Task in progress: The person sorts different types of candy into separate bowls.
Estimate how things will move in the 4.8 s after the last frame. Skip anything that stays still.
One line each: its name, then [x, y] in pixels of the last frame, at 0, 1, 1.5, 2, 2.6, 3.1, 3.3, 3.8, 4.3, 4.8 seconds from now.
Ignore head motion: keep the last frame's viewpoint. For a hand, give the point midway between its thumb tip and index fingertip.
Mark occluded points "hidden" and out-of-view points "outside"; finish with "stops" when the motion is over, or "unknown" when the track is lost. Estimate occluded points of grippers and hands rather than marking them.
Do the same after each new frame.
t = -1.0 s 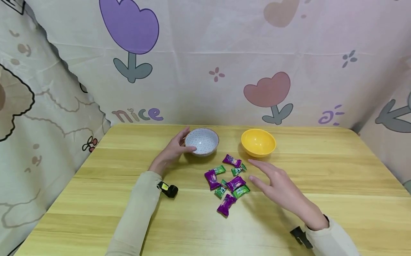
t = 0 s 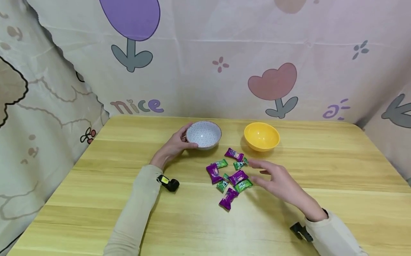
light green wrapped candy: [243, 186] [243, 187] [244, 187] [245, 184] [245, 173] [235, 151] [233, 144] [220, 138] [211, 132] [208, 128]
right hand: [246, 172] [240, 189] [241, 191] [243, 189] [243, 178] [233, 154] [230, 148] [216, 141] [208, 133] [204, 130]

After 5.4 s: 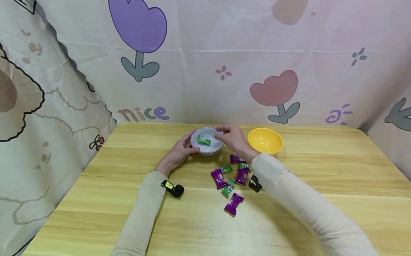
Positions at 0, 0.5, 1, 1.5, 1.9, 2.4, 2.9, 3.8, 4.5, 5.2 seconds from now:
light green wrapped candy: [204, 141] [210, 148] stops
green candy with dark print: [244, 166] [244, 166] [244, 166] [244, 166] [244, 166] [245, 167] [244, 166] [245, 165] [241, 162] [231, 149]
right hand: [211, 132] [212, 131] [221, 136] [236, 140] [241, 156] [244, 165] [243, 167] [244, 168] [240, 165] [229, 151]

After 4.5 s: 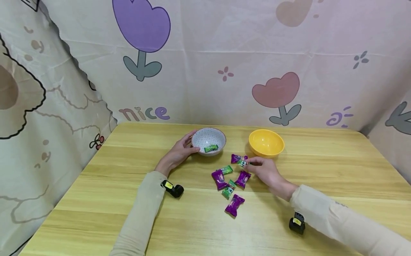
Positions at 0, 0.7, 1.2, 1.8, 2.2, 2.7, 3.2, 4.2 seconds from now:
green candy with dark print: [243, 163] [232, 150] [222, 140] [214, 134] [210, 135] [207, 145] stops
right hand: [242, 166] [230, 152] [222, 142] [211, 137] [207, 136] [208, 131] [208, 131] [213, 154]

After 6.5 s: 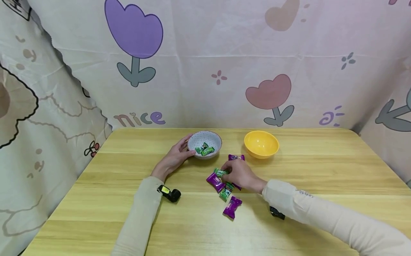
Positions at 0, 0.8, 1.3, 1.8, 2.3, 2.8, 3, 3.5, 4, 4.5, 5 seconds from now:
light green wrapped candy: [221, 174] [222, 170] [222, 167] [222, 156] [217, 145] [209, 136] [206, 134] [203, 136] [201, 151] stops
right hand: [217, 177] [219, 173] [221, 169] [220, 159] [216, 147] [207, 137] [203, 135] [200, 136] [199, 135] [200, 134] [205, 147]

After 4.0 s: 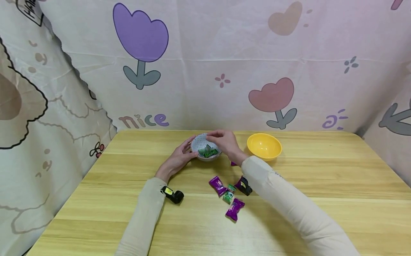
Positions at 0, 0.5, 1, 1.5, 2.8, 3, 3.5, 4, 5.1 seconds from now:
green candy with dark print: [229, 194] [229, 194] [229, 194] [229, 194] [228, 195] [228, 195] [226, 196] [226, 194] [224, 178]
right hand: [203, 136] [204, 136] [208, 148] [217, 175] [225, 195] [225, 196] [223, 200] [222, 199] [223, 181]

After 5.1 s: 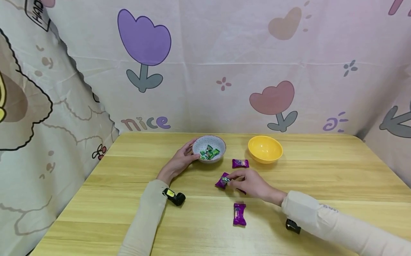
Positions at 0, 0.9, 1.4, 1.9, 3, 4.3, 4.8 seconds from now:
green candy with dark print: [225, 180] [219, 146] [215, 136] [214, 135] [211, 156] stops
right hand: [224, 183] [217, 147] [212, 138] [211, 138] [213, 133] [274, 132] [274, 142]

